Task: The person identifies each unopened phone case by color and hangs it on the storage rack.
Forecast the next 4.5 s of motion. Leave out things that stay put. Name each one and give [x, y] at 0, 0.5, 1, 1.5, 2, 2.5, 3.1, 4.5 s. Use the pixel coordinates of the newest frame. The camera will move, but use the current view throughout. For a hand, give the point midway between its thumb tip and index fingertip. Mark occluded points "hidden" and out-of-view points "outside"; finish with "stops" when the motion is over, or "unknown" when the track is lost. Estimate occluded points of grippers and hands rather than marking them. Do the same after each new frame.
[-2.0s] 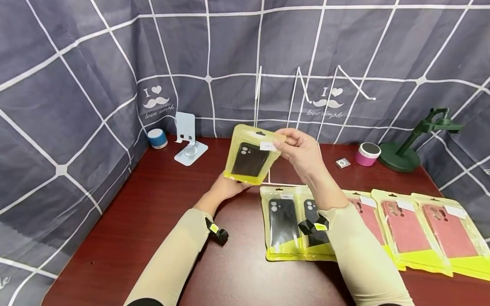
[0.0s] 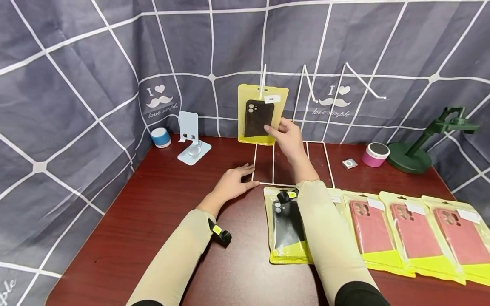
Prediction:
black phone case in yellow pouch: [260, 116] [264, 110] [267, 106] stops
right hand: [269, 123] [276, 122] [280, 121] [288, 119] [291, 178] [292, 201] stops

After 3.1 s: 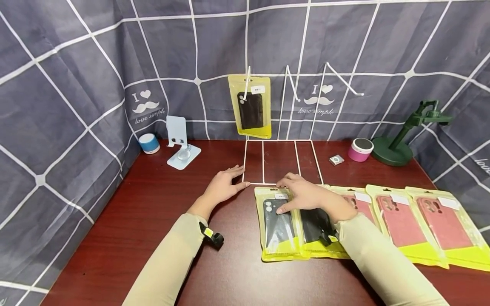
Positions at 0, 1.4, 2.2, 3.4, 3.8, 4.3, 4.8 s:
black phone case in yellow pouch: [279, 224] [271, 228] [269, 205] [272, 190] [254, 157] [247, 133] [245, 131]
right hand: [280, 200] [278, 197] [283, 173] [291, 162] [276, 127] [267, 104] [261, 106]

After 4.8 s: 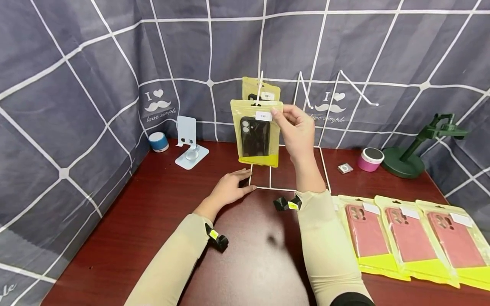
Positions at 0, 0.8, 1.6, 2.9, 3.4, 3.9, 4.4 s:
black phone case in yellow pouch: [256, 134] [257, 125] [260, 121] stops
right hand: [274, 111] [267, 132] [270, 130] [279, 127] [296, 133] [317, 173] [332, 203]

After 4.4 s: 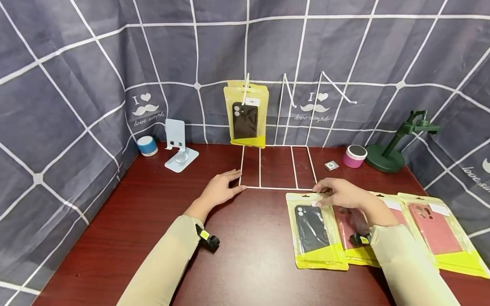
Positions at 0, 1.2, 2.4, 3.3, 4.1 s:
black phone case in yellow pouch: [313, 229] [309, 226] [306, 208] [263, 167] [237, 137]
right hand: [318, 199] [322, 197] [322, 177] [289, 140] [263, 116]

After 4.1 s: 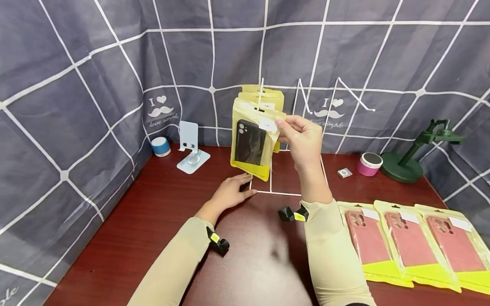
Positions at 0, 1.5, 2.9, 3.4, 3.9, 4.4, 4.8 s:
black phone case in yellow pouch: [253, 140] [253, 139] [260, 128] stops
right hand: [279, 120] [277, 120] [271, 136] [275, 134] [293, 140] [320, 156] [339, 176]

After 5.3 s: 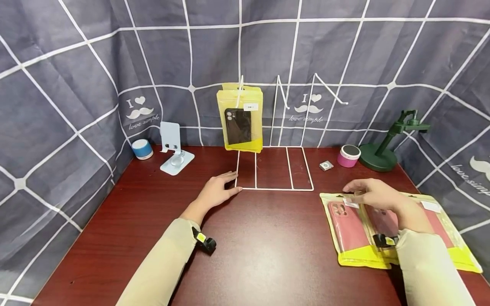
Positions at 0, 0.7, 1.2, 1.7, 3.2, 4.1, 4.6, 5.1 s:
pink phone case in yellow pouch: [350, 229] [349, 229] [345, 228] [343, 232] [315, 179] [287, 141] [284, 138] [281, 137]
right hand: [347, 196] [353, 198] [349, 191] [345, 197] [339, 152] [310, 109] [307, 109] [287, 139]

